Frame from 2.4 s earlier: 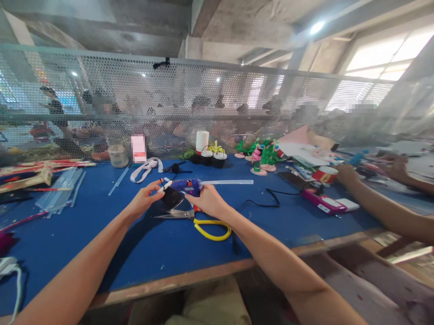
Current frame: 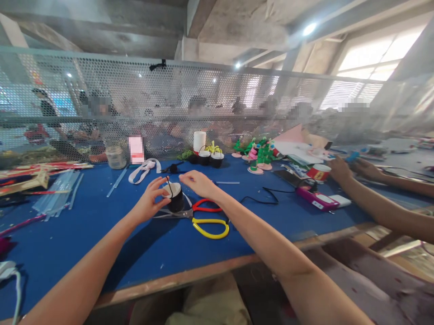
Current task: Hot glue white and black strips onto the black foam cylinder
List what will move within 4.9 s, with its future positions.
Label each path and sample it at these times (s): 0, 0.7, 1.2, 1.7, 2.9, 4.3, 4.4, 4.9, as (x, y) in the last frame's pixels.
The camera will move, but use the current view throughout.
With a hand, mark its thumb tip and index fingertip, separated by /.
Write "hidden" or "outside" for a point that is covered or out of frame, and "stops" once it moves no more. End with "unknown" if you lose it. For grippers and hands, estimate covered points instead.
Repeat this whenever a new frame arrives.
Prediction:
blue hot glue gun: (205, 185) (205, 185) (205, 185) (205, 185) (205, 185) (204, 178) (204, 178) (190, 169)
thin black strip with bundled end: (173, 169) (175, 171) (174, 171) (176, 171) (175, 170) (162, 180) stops
left hand: (171, 200)/(168, 200) (170, 195)/(166, 198) (169, 198)/(166, 202) (166, 198)/(165, 199) (174, 199)/(171, 198) (167, 189)/(165, 192) (168, 190)/(166, 192) (166, 193)/(164, 197)
right hand: (179, 179)/(182, 187) (181, 181)/(185, 184) (182, 183)/(187, 185) (182, 186)/(188, 186) (177, 190)/(181, 192) unknown

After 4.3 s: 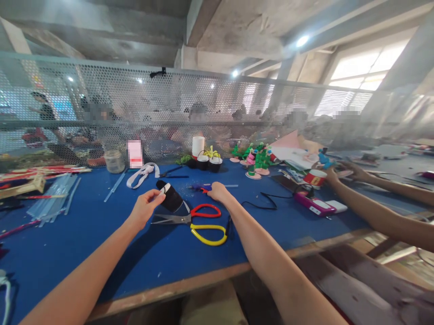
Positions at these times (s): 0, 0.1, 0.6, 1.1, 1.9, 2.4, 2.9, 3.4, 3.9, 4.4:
blue hot glue gun: (203, 183) (203, 183) (190, 175) (185, 190) (183, 192) (186, 189) (189, 188) stops

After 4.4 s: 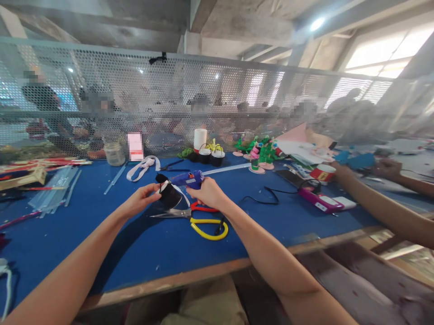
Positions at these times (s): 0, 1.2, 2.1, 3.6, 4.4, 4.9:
black cylinder with white rim: (170, 195) (171, 197) (171, 195) (176, 197) (177, 201) (178, 202)
blue hot glue gun: (189, 179) (183, 184) (189, 179) (210, 184) stops
left hand: (164, 194)/(158, 197) (163, 194)/(160, 196) (163, 195)/(158, 196) (170, 201)/(168, 203) (172, 197)/(171, 199) (169, 196)/(165, 201)
right hand: (189, 189)/(193, 195) (186, 193)/(188, 199) (189, 188)/(194, 194) (193, 173)/(194, 176) (183, 180)/(185, 182) (183, 180)/(187, 183)

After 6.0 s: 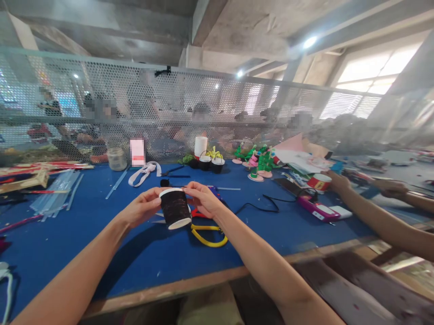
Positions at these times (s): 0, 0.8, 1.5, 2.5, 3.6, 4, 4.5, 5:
black cylinder with white rim: (176, 209) (178, 203) (173, 212) (175, 202) (172, 199) stops
blue hot glue gun: (213, 190) (213, 190) (213, 190) (206, 187) (191, 187) (186, 194) (186, 195) (184, 197)
left hand: (163, 199)/(165, 199) (165, 197)/(164, 192) (176, 208)/(174, 208) (172, 201)/(169, 202) (167, 198)/(168, 188) (170, 199)/(173, 190) stops
right hand: (185, 189)/(190, 192) (186, 190)/(192, 190) (178, 204)/(181, 205) (210, 191)/(210, 188) (188, 197)/(192, 202) (186, 201)/(187, 204) stops

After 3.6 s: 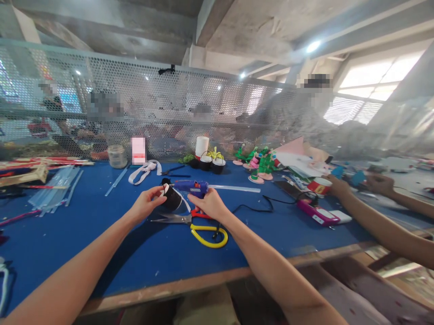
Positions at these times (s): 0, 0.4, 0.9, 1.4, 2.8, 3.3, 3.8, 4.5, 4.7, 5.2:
blue hot glue gun: (193, 187) (188, 193) (187, 194) (185, 197) (189, 192) (191, 188) (191, 191) (185, 199) (184, 199) (191, 189)
right hand: (189, 196)/(193, 202) (187, 201)/(188, 204) (188, 201)/(190, 205) (188, 202)/(188, 205) (189, 201)/(189, 204) (191, 195)/(199, 200) (191, 197)/(197, 202) (187, 205)/(189, 210) (187, 207)/(188, 211) (190, 196)/(195, 202)

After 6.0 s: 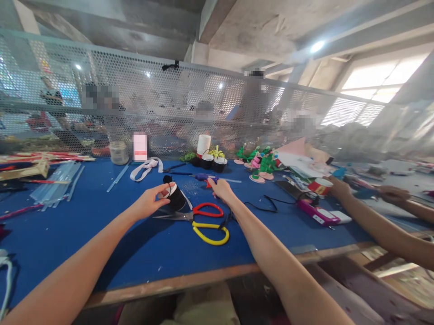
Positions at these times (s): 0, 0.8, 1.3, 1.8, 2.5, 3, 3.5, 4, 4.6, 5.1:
black cylinder with white rim: (176, 197) (177, 201) (178, 202) stops
blue hot glue gun: (207, 181) (213, 188) (213, 188) (213, 188) (213, 188) (213, 188) (213, 188) (213, 188) (213, 188) hidden
thin black strip with bundled end: (167, 179) (168, 180) (173, 184) (173, 181) (174, 181) (173, 182) (173, 182) stops
left hand: (170, 198)/(174, 183) (173, 203)/(179, 196) (173, 197)/(177, 179) (173, 194)/(176, 175) (169, 194)/(172, 180) (178, 200)/(179, 195) (178, 199)/(180, 194) (176, 196)/(174, 198) (174, 195)/(173, 198) (177, 202)/(177, 203)
right hand: (207, 180)/(211, 190) (171, 180)/(171, 187) (188, 178)/(187, 183) (185, 181)/(188, 187) (183, 184)/(188, 188) (179, 189)/(183, 194) (180, 189)/(184, 194) (179, 191)/(183, 196) (183, 186)/(185, 188) (176, 164)/(177, 159)

